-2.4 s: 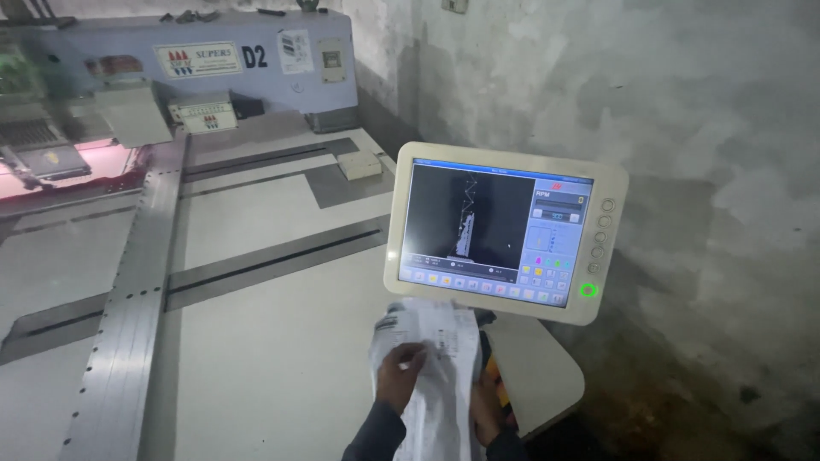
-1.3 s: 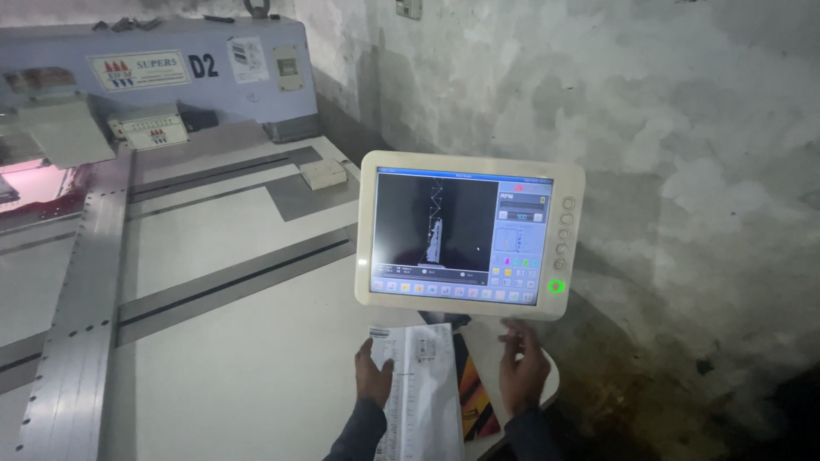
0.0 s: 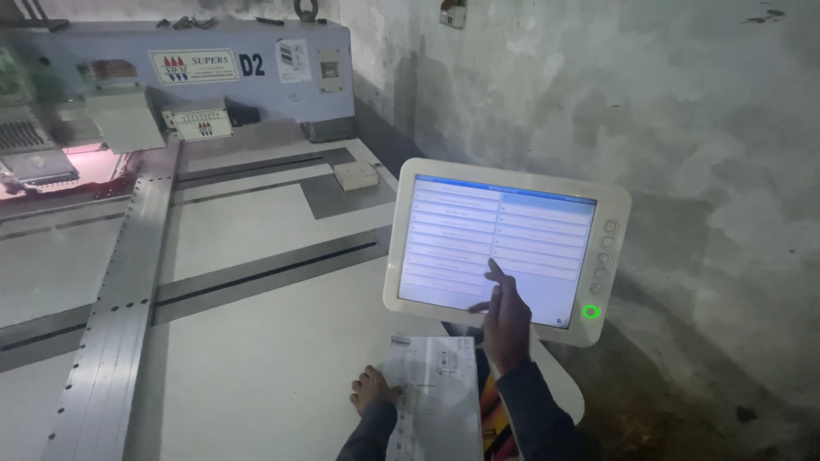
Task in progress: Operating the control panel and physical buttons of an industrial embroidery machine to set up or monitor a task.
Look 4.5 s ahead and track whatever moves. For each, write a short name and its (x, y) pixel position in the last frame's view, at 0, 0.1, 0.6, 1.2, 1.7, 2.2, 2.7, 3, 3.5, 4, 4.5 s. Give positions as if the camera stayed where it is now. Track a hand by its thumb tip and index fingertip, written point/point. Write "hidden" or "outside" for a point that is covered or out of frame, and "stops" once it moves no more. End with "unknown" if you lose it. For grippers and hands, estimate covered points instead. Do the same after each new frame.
white printed paper sheets: (436, 405) (435, 405) (432, 393) (434, 404) (480, 398) (452, 408) (457, 402) stops
left hand: (402, 387)/(367, 367) (398, 390)/(372, 372) (388, 370)/(385, 370) (412, 391)/(413, 390) (436, 361)/(439, 362) (408, 392)/(403, 383) (387, 332)/(392, 323) (389, 306)/(393, 292) (398, 307)/(388, 295) (407, 318)/(403, 302) (408, 324)/(401, 308)
right hand: (497, 288)/(492, 264) (488, 275)/(483, 250) (478, 245)/(470, 234) (558, 282)/(553, 267) (611, 259)/(620, 252) (610, 245)/(595, 248) (613, 245)/(596, 256) (611, 245)/(600, 248) (606, 241)/(599, 244) (617, 240)/(604, 237) (617, 235)/(601, 233)

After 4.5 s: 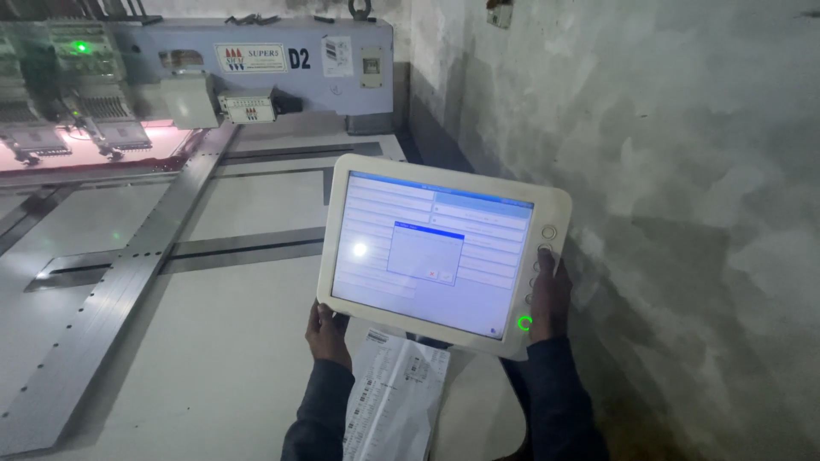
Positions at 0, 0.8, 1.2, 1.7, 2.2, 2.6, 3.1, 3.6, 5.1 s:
white printed paper sheets: (395, 402) (395, 402) (395, 402) (386, 398) (393, 404) (370, 413) (347, 403) (358, 381) (369, 367)
left hand: (323, 307)/(326, 292) (334, 317)/(329, 306) (339, 324)/(332, 314) (368, 375)/(335, 367) (360, 393)/(348, 389) (334, 417)/(328, 399) (308, 405)/(309, 391) (321, 384)/(323, 370) (337, 373)/(336, 361)
right hand: (546, 253)/(543, 249) (545, 238)/(539, 235) (534, 228)/(532, 229) (544, 228)/(532, 237) (548, 229)/(538, 236) (550, 231)/(538, 241) (548, 235)/(539, 236) (547, 232)/(544, 233) (538, 264)/(533, 240)

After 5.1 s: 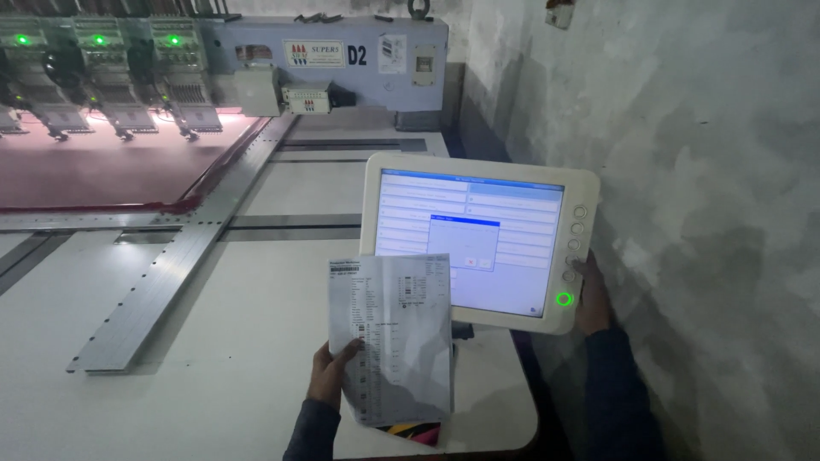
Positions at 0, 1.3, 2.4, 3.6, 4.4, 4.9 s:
white printed paper sheets: (391, 339) (396, 292) (396, 292) (398, 315) stops
left hand: (361, 340)/(361, 332) (372, 293)/(363, 295) (375, 294)/(364, 295) (362, 319)/(368, 313) stops
right hand: (569, 262)/(567, 239) (563, 261)/(573, 233) (563, 260)/(574, 232) (570, 228)/(564, 223) stops

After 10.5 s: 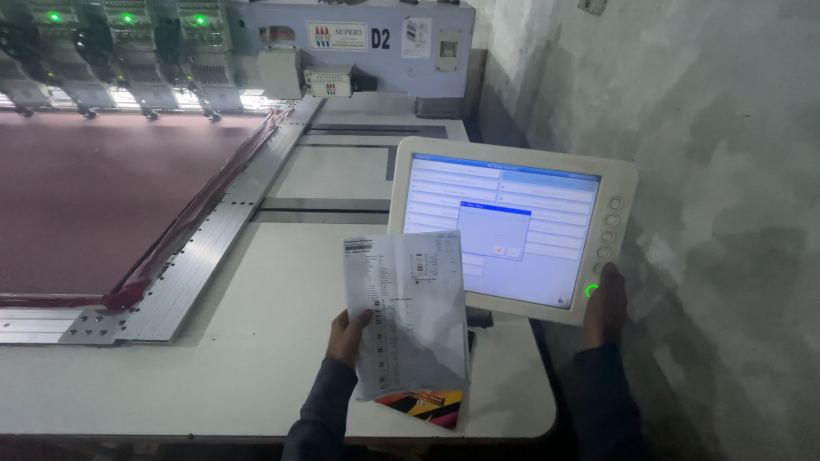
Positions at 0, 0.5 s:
white printed paper sheets: (406, 314) (377, 366)
left hand: (380, 310)/(364, 302) (341, 343)/(336, 328)
right hand: (602, 271)/(607, 271) (577, 314)/(592, 300)

